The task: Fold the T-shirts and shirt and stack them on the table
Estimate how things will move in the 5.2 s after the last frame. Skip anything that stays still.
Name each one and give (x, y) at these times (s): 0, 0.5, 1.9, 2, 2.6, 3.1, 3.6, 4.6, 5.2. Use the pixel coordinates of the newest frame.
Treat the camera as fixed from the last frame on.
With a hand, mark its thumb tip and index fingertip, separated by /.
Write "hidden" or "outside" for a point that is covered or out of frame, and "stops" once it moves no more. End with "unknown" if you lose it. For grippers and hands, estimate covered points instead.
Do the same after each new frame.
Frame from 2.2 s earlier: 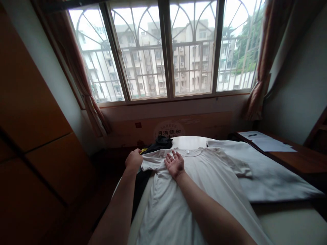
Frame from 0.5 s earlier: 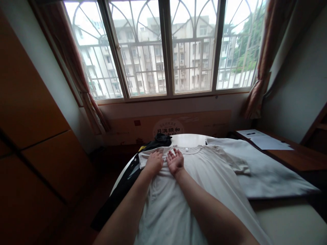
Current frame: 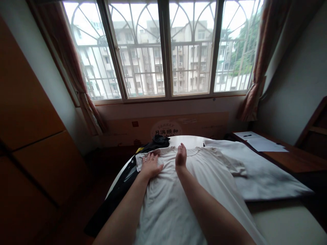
white T-shirt: (184, 197) (180, 197) (190, 191) stops
left hand: (162, 165)/(157, 156) (170, 166)/(167, 158) stops

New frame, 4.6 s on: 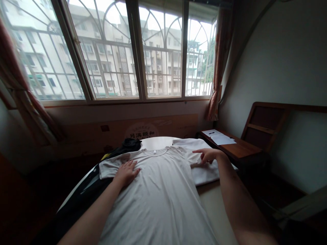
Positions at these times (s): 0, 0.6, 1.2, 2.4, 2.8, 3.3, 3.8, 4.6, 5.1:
white T-shirt: (157, 194) (158, 194) (160, 194) (154, 243) (151, 244) outside outside outside outside
left hand: (139, 169)/(136, 161) (139, 169)/(136, 161) (139, 169)/(137, 162) outside outside outside outside outside outside
right hand: (203, 166)/(193, 153) (191, 145)/(190, 140) (185, 153)/(188, 148) unknown

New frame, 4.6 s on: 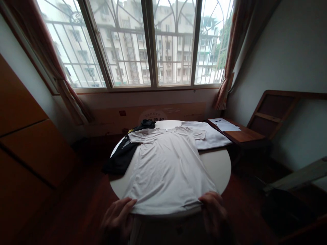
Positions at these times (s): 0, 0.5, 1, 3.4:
left hand: (129, 211)/(136, 202) (123, 214)/(127, 202) unknown
right hand: (205, 205)/(199, 202) (217, 208)/(203, 199) (221, 205)/(218, 200) (195, 160)/(188, 157)

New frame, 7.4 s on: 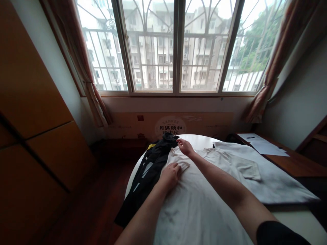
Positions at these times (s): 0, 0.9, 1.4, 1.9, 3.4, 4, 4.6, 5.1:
white T-shirt: (199, 197) (200, 199) (199, 198) (201, 199) (207, 196) (210, 198) (206, 197) (204, 191)
left hand: (179, 171)/(183, 169) (176, 158)/(175, 152) (178, 159)/(176, 152) (186, 162)/(179, 153) (234, 165)/(230, 161) (234, 166)/(229, 156) (216, 157)/(214, 150) (226, 147)/(222, 149)
right hand: (179, 145)/(175, 142) (191, 166)/(189, 169) (198, 168)/(193, 164) (255, 159)/(257, 156) (250, 151)/(249, 151) (235, 149)/(235, 149) (240, 176)/(236, 169) (240, 176)/(241, 175)

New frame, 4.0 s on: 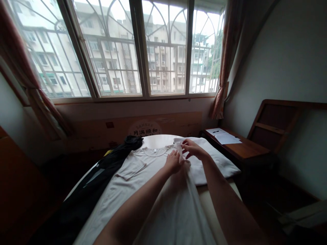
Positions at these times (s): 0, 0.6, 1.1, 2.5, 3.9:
white T-shirt: (159, 197) (158, 198) (158, 191) (156, 190) (158, 194)
left hand: (184, 161)/(182, 152) (170, 155)/(171, 149) (182, 145)/(179, 146) (182, 148)/(181, 148) (186, 155)/(185, 148)
right hand: (182, 144)/(183, 145) (188, 169)/(188, 163) (189, 169)/(190, 168) (187, 164)/(187, 162) (187, 169)/(192, 167)

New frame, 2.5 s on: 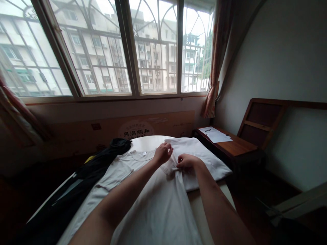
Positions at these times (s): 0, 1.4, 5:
white T-shirt: (143, 201) (146, 205) (148, 208)
left hand: (172, 151)/(172, 151) (177, 159)/(176, 151) unknown
right hand: (178, 168)/(178, 166) (178, 174)/(183, 171) (150, 147)/(153, 147)

